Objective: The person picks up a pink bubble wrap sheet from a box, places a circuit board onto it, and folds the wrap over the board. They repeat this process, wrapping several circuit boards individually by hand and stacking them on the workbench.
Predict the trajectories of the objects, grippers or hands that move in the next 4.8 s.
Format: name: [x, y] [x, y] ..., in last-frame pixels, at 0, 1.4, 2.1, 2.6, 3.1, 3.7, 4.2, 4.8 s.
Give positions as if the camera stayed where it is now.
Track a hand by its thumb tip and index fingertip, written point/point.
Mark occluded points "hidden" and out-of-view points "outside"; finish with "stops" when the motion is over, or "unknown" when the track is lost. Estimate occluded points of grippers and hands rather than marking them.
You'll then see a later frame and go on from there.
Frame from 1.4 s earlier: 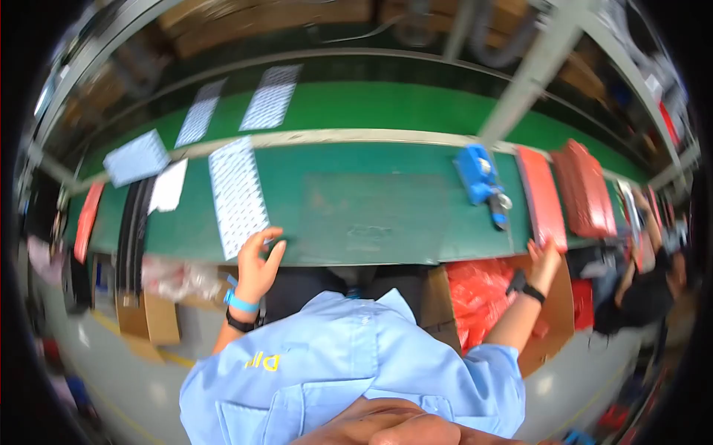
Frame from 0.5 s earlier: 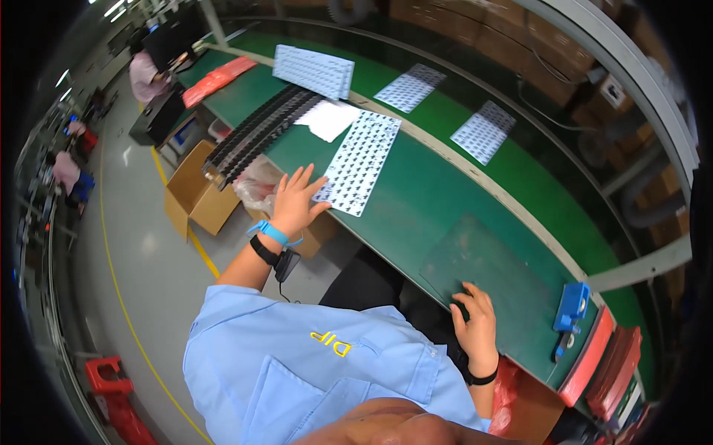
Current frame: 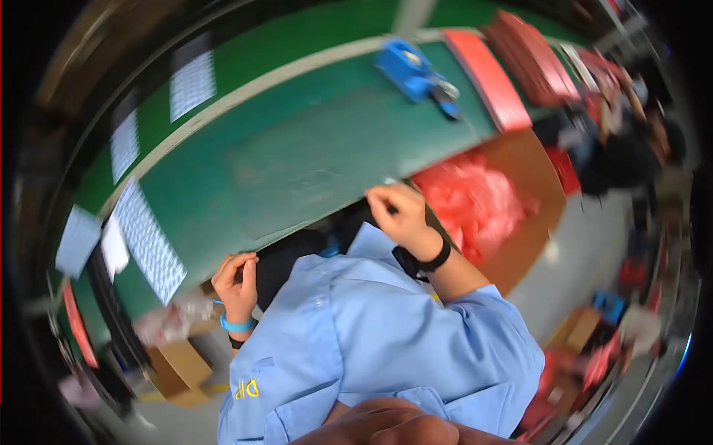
white keyboard circuit board: [192, 80] [192, 80] [192, 80] [192, 80] [192, 80] [192, 80] [306, 17] [231, 29]
short pink bubble wrap sheet: hidden [488, 198] [387, 234] [277, 236] [338, 192] [270, 179] [198, 248] [211, 348]
left hand: [242, 262]/[245, 258] [257, 221]/[258, 225] [295, 236]/[291, 221] [183, 226]/[184, 209] [279, 181]/[274, 157] [224, 175]/[225, 165] [159, 275]/[157, 261] [198, 372]/[194, 367]
right hand: [380, 197]/[379, 195] [478, 202]/[484, 202] [386, 262]/[372, 235] [348, 210]/[353, 191] [394, 224]/[399, 223] [339, 209]/[347, 205] [303, 49]/[336, 29] [248, 43]/[280, 31]

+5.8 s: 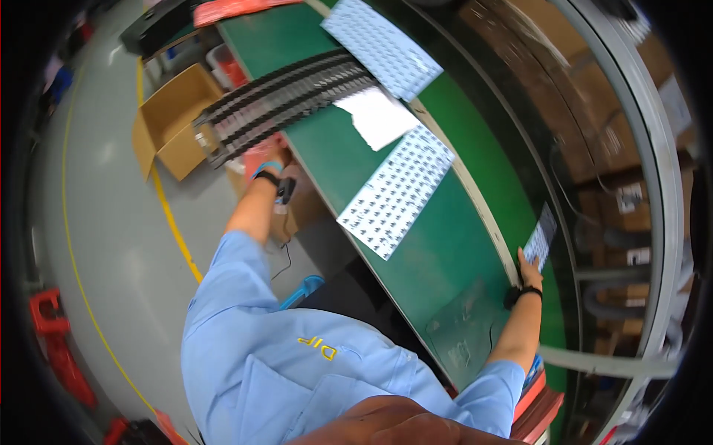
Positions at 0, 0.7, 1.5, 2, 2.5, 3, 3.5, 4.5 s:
white keyboard circuit board: [540, 239] [535, 245] [499, 224] [465, 225] stops
white keyboard circuit board: [535, 239] [535, 239] [535, 239] [535, 239] [552, 276] [521, 327] [507, 337] [507, 337]
short pink bubble wrap sheet: [262, 156] [268, 182] [268, 182] [268, 182] [268, 182] [268, 182] hidden hidden
left hand: [290, 147]/[285, 144] [283, 241]/[284, 228] [426, 285]/[447, 266] [406, 257]/[423, 240] [409, 264]/[424, 246] [410, 258]/[426, 245] [408, 240]/[423, 230] [467, 297]/[480, 290]
right hand: [520, 252]/[536, 256] [521, 257]/[525, 268] [498, 239]/[496, 235] [498, 249]/[503, 258] [533, 269]/[543, 290] [489, 346]/[510, 348] [405, 433]/[399, 433] [424, 419]/[431, 417]

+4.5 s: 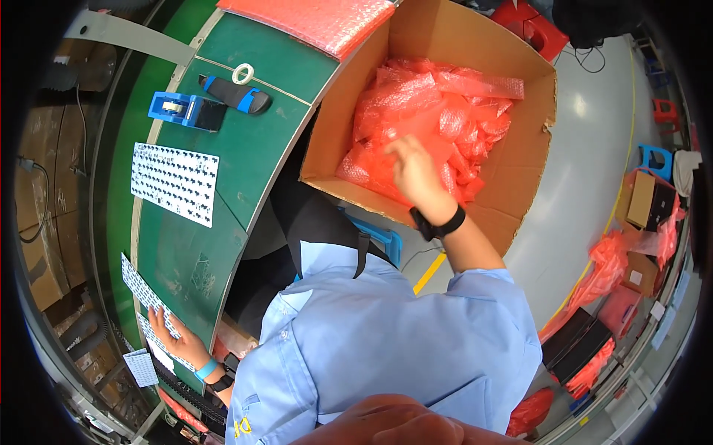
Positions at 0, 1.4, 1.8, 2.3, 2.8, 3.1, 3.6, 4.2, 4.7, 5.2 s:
long pink bubble wrap sheet: [407, 128] [376, 162] [266, 273] [199, 321] [170, 333] [200, 302] [213, 327] [211, 336] [178, 337] [171, 320]
left hand: [169, 320]/[158, 310] [225, 309]/[224, 293] [178, 329]/[195, 305] [151, 405]/[129, 359] [188, 412]/[167, 367] [215, 359]/[208, 342] [201, 349]/[195, 333] [173, 346]/[177, 344] [199, 372]/[142, 363] [119, 327]/[123, 318]
right hand: [399, 160]/[391, 151] [380, 176]/[382, 175] [282, 345]/[260, 335] [325, 225]/[318, 202] [295, 209]/[297, 204] [302, 193]/[311, 193] [437, 146]/[444, 131] [174, 313]/[133, 272] [160, 303]/[158, 300] [217, 314]/[219, 306]

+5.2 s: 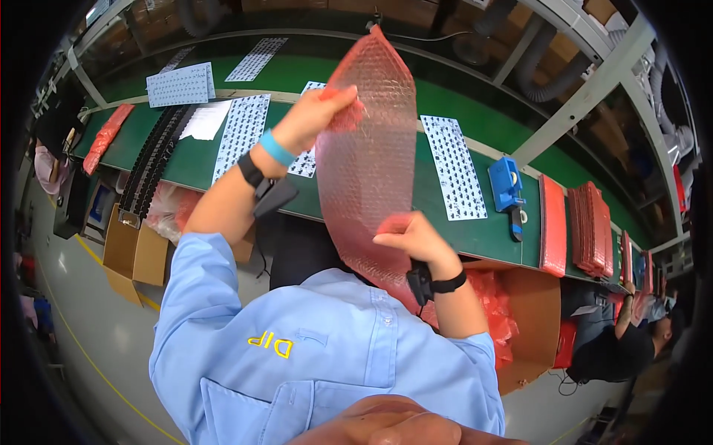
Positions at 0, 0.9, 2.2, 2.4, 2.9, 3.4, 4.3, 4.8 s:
white keyboard circuit board: [453, 167] [453, 167] [394, 162] [383, 162] [382, 172] [408, 185] [532, 129] [496, 90]
long pink bubble wrap sheet: [368, 178] [378, 203] [343, 197] [350, 205] [434, 164] [387, 278] [363, 200] [381, 185]
left hand: [357, 101]/[363, 109] [372, 147]/[385, 158] [331, 131]/[355, 129] [333, 134]/[372, 135] [348, 161]/[369, 146] [378, 208]/[397, 186] [272, 219]/[282, 211] [296, 238]/[299, 235]
right hand: [378, 230]/[377, 229] [433, 154]/[415, 161] [416, 226]/[412, 211] [397, 230]/[393, 217] [401, 243]/[403, 232] [435, 166]/[424, 133] [631, 90]/[614, 67] [544, 64]/[543, 56]

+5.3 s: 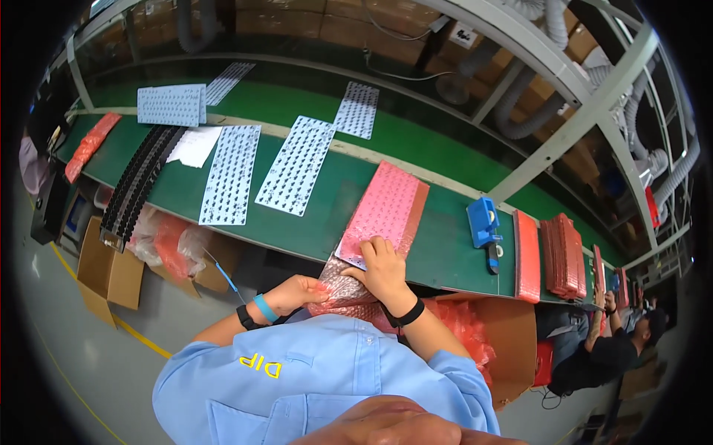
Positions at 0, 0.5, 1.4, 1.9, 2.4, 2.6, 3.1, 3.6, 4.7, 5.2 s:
white keyboard circuit board: [356, 109] [356, 109] [356, 109] [356, 109] [356, 109] [356, 109] [356, 109] [356, 109] [462, 122] [436, 151]
left hand: [326, 295]/[333, 291] [318, 291]/[314, 287] [341, 265]/[338, 234] [335, 254]/[342, 239] [328, 247]/[338, 238] [328, 248]/[336, 239] [336, 246]/[342, 237] [343, 266]/[345, 253] [336, 269]/[338, 253] [345, 268]/[347, 253]
right hand: [355, 260]/[364, 250] [350, 268]/[358, 252] [356, 274]/[358, 262] [343, 271]/[352, 257] [430, 303]/[431, 306] [495, 349]/[487, 351] outside [534, 300]/[534, 295] [462, 131]/[462, 138] [457, 211]/[453, 212]

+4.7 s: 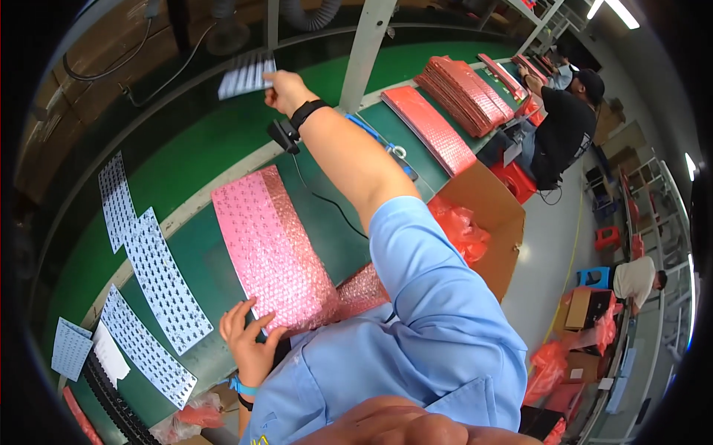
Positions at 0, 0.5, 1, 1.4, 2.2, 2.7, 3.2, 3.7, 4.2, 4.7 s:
white keyboard circuit board: [247, 76] [286, 166] [298, 241] [279, 233] [273, 232] [275, 234] [276, 216] [333, 253] [286, 158] [286, 136]
long pink bubble wrap sheet: [276, 256] [276, 256] [276, 256] [276, 256] [276, 256] [337, 304] [336, 336] [273, 379] [225, 431] [246, 352]
left hand: [284, 333]/[271, 321] [289, 326]/[276, 314] [282, 319]/[240, 294] [285, 321]/[260, 297] [291, 323]/[263, 299] [284, 325]/[267, 302] [282, 325]/[262, 304] [263, 347]/[254, 342] [213, 418]/[211, 411] [244, 379]/[252, 375]
right hand: [262, 73]/[268, 81] [325, 184]/[322, 185] [332, 154]/[313, 158] [276, 161]/[256, 166] [243, 179]/[237, 165] [245, 183]/[246, 169] [251, 190]/[233, 166] [565, 119]/[545, 18] [422, 32]/outside [328, 91]/[318, 60]

